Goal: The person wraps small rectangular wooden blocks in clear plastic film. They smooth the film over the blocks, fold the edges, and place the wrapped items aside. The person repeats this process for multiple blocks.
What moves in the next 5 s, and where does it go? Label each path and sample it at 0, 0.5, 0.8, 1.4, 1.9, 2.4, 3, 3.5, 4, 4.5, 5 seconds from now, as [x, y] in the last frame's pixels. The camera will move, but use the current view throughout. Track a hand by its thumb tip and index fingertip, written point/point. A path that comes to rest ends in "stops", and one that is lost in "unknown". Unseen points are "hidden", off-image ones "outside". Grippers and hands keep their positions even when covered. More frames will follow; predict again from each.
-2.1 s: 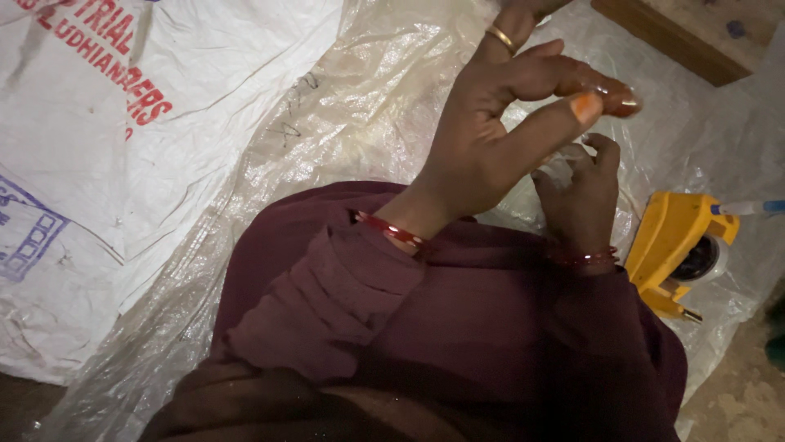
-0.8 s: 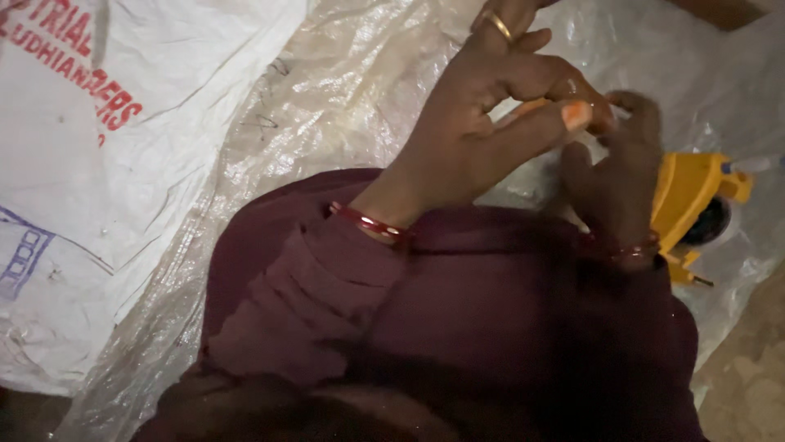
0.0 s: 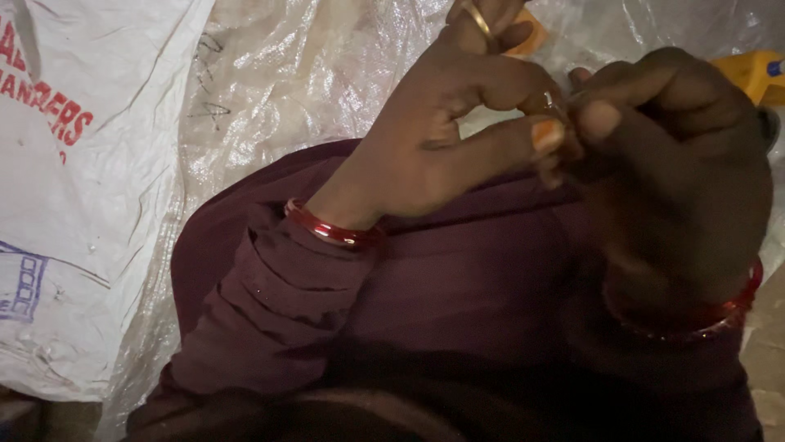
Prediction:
left hand: [547, 143]/[541, 159] [549, 135]/[541, 157] [539, 133]/[534, 155] [525, 123]/[526, 127] [539, 146]/[528, 137] [545, 161]/[534, 164] [563, 174]/[551, 182] [543, 161]/[540, 171] [559, 172]/[533, 188] [564, 165]/[543, 180] [549, 153]/[549, 159]
right hand: [607, 109]/[596, 118] [611, 107]/[603, 129] [604, 107]/[595, 132] [587, 105]/[579, 135] [592, 119]/[573, 136] [605, 139]/[599, 164] [622, 143]/[604, 175] [603, 138]/[599, 161] [597, 135]/[590, 157] [600, 132]/[600, 155] [617, 124]/[593, 152]

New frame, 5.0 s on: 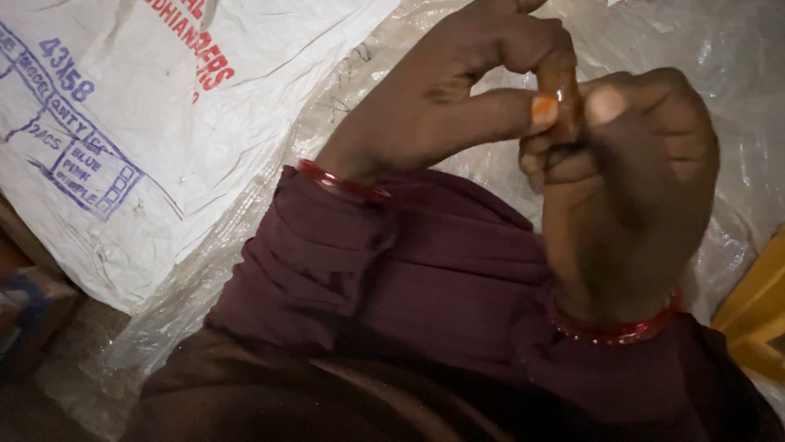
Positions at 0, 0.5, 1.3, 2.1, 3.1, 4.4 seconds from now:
left hand: [545, 111]/[547, 124] [551, 114]/[531, 137] [555, 110]/[537, 129] [555, 105]/[538, 124] [548, 101]/[535, 121] [566, 118]/[531, 137]
right hand: [610, 108]/[589, 135] [604, 110]/[594, 132] [602, 99]/[601, 129] [602, 94]/[601, 122] [596, 91]/[598, 119] [623, 108]/[595, 140]

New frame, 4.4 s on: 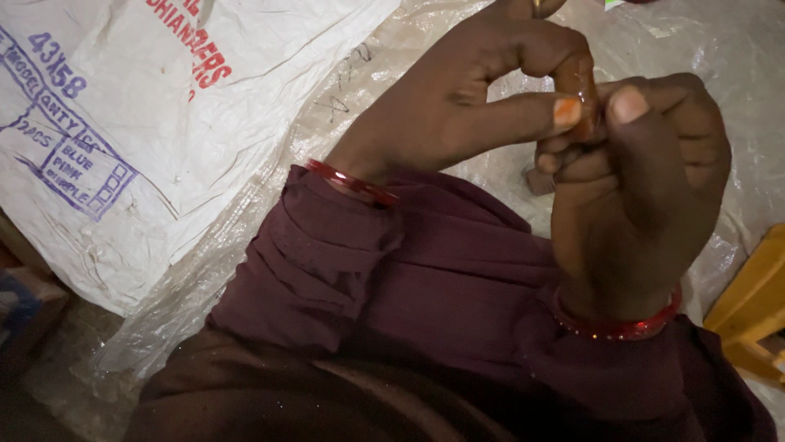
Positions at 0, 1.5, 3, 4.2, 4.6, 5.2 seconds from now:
clear plastic wrapping film: hidden hidden hidden [647, 190] [647, 190] [628, 163]
left hand: [580, 120]/[541, 139] [573, 111]/[546, 136] [574, 136]/[604, 48] [565, 46]/outside [564, 28]/outside [596, 125]/[561, 74]
right hand: [634, 111]/[604, 143] [629, 116]/[622, 144] [676, 112]/[700, 56] [733, 231]/[729, 221] [720, 225]/[718, 222] [712, 207]/[710, 204]

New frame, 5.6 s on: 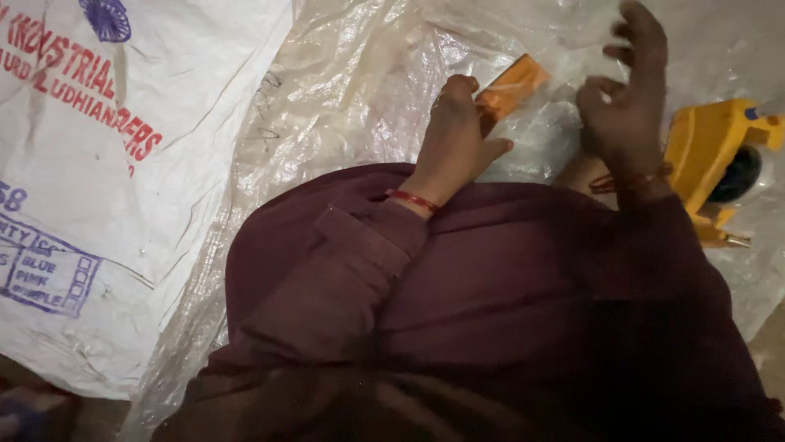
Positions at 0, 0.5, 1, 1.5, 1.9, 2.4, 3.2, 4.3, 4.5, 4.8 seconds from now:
small orange wooden block: [510, 90] [526, 99] [535, 100] [541, 103] [545, 111] [547, 101] [530, 100] [522, 110] stops
clear plastic wrapping film: [530, 88] [525, 95] [532, 101] [562, 109] [566, 116] [585, 79] [567, 84] [541, 105] [528, 101] [517, 108]
left hand: [509, 140]/[473, 83] [493, 121]/[484, 60] [510, 123]/[504, 52] [511, 126]/[510, 41] [513, 126]/[508, 38] [512, 121]/[515, 78] [521, 138]/[526, 103] [523, 137]/[536, 87] [531, 135]/[536, 82] [512, 131]/[488, 45]
right hand: [597, 87]/[630, 11] [625, 60]/[653, 23] [565, 132]/[575, 114] [599, 108]/[608, 91] [598, 92]/[603, 101] [636, 77]/[639, 77] [639, 85]/[632, 79] [571, 74]/[575, 98] [549, 90]/[544, 97] [514, 135]/[516, 122]

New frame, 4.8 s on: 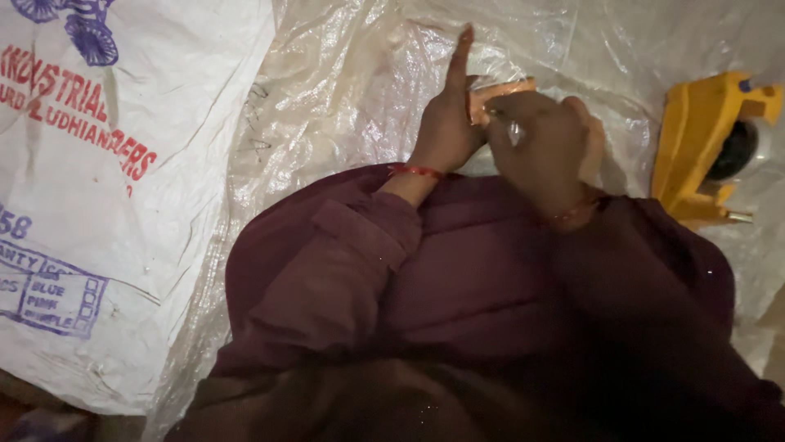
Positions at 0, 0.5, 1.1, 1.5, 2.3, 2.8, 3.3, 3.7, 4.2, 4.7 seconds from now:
small orange wooden block: [502, 97] [511, 95] [500, 94] [503, 103] [500, 113] [504, 113] [504, 102] [506, 106] [504, 117] [505, 119]
clear plastic wrapping film: [503, 95] [509, 98] [502, 109] [505, 94] [500, 105] [515, 103] [511, 93] [512, 92] [505, 103] [506, 114]
left hand: [497, 119]/[463, 36] [467, 133]/[491, 90] [474, 127]/[482, 86] [482, 107]/[480, 98] [484, 101]/[467, 28] [487, 104]/[475, 32] [476, 109]/[433, 53] [480, 105]/[440, 39] [492, 103]/[463, 19] [481, 105]/[462, 26]
right hand: [496, 124]/[496, 111] [496, 148]/[474, 118] [521, 129]/[506, 89] [510, 109]/[514, 110] [504, 96]/[502, 91] [511, 124]/[528, 57] [526, 91]/[519, 82] [525, 94]/[523, 84] [523, 96]/[525, 90] [527, 122]/[522, 107]

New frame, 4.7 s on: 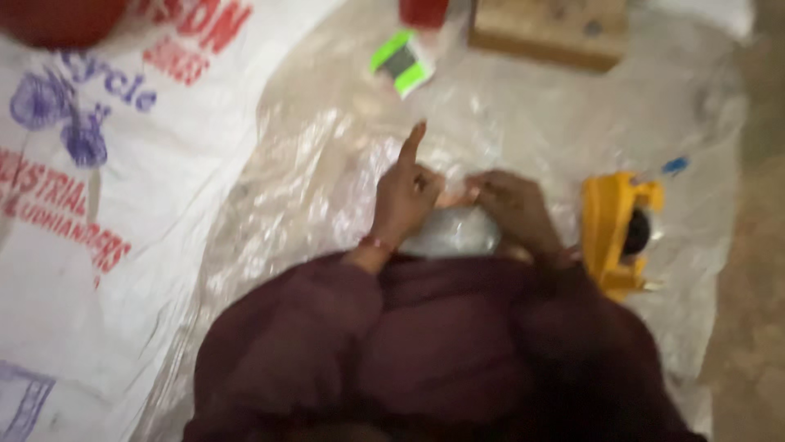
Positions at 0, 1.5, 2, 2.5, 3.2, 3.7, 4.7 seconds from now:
left hand: [436, 184]/[418, 126] [452, 187]/[450, 134] [454, 201]/[454, 150] [461, 200]/[471, 168] [459, 202]/[469, 167] [462, 202]/[473, 168] [450, 199]/[448, 154]
right hand: [473, 198]/[469, 186] [451, 214]/[453, 193] [448, 198]/[443, 193] [651, 263]/[646, 250] [625, 296]/[634, 296] [486, 191]/[485, 192] [461, 210]/[481, 204]

